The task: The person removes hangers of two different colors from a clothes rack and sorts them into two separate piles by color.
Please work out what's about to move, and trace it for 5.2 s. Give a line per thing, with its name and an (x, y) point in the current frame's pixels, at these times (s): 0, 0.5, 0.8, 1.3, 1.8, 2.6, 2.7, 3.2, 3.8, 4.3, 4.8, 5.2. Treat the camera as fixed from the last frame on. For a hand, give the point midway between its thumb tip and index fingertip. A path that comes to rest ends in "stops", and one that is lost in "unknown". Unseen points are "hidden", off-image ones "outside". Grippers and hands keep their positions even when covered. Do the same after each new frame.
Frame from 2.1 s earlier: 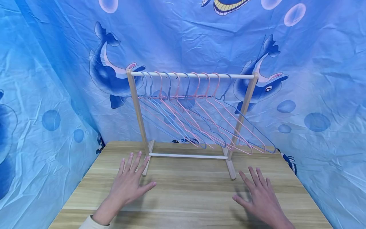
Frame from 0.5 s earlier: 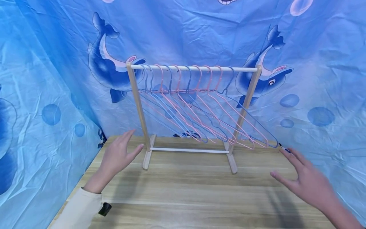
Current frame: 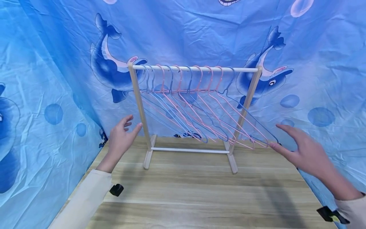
blue wire hanger: (235, 110) (235, 110) (235, 110) (235, 110) (236, 110) (236, 109) (237, 107) (243, 102) (258, 108) (268, 117) (274, 130) (275, 143)
left hand: (133, 120) (134, 112) (138, 112) stops
right hand: (272, 134) (262, 115) (257, 111) (247, 110) (244, 110) (246, 107) (247, 106) (260, 101) (280, 105) (292, 117) (299, 130) (301, 143)

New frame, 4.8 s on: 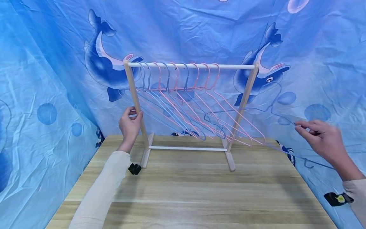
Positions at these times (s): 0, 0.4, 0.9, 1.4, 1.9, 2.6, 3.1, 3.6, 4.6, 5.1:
blue wire hanger: (271, 127) (272, 140) (271, 157) (268, 175) (264, 181) (263, 184) (258, 186) (254, 189) stops
right hand: (296, 127) (298, 140) (299, 158) (294, 173) (292, 179) (288, 179) (280, 182) (275, 185) (273, 189) (274, 176)

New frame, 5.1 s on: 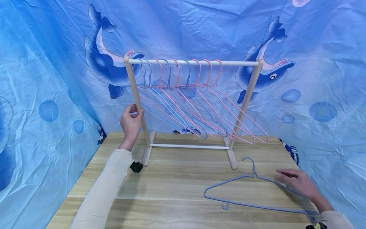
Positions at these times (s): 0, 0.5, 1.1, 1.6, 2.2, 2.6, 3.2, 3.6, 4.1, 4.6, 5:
pink wire hanger: (225, 105) (225, 105) (225, 105) (225, 105) (225, 105) (226, 104) (226, 104) (227, 102) (237, 96) (248, 101) (250, 108)
right hand: (277, 174) (283, 148) (271, 116) (248, 102) (230, 101) (227, 102) (229, 100) (232, 98) (245, 93) (260, 98) (263, 107)

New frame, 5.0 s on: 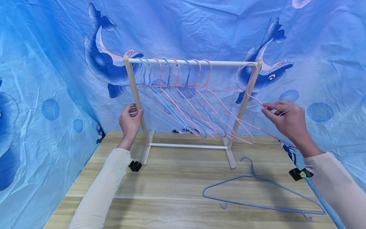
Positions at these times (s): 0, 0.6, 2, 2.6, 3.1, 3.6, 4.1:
pink wire hanger: (249, 109) (248, 118) (237, 149) (221, 161) (203, 167) (183, 172) (163, 179)
right hand: (262, 108) (261, 118) (251, 152) (234, 163) (217, 169) (197, 171) (177, 177)

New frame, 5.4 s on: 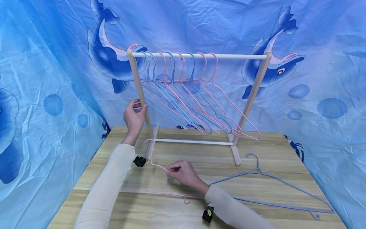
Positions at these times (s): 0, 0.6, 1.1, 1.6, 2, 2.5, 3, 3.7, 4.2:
right hand: (162, 174) (161, 176) (163, 176) (165, 176) (178, 169) (203, 162) (229, 147) (245, 111) (233, 100)

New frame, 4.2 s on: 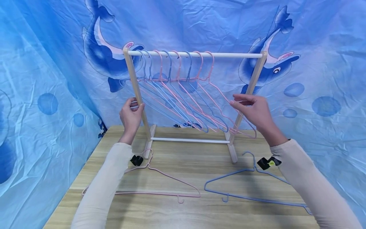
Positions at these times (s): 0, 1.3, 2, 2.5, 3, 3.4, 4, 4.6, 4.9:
pink wire hanger: (218, 99) (218, 100) (228, 92) (236, 99) (241, 107) (243, 116) (241, 127) (236, 142) (230, 149)
right hand: (230, 99) (223, 95) (237, 87) (248, 94) (256, 104) (259, 114) (257, 126) (253, 141) (246, 147)

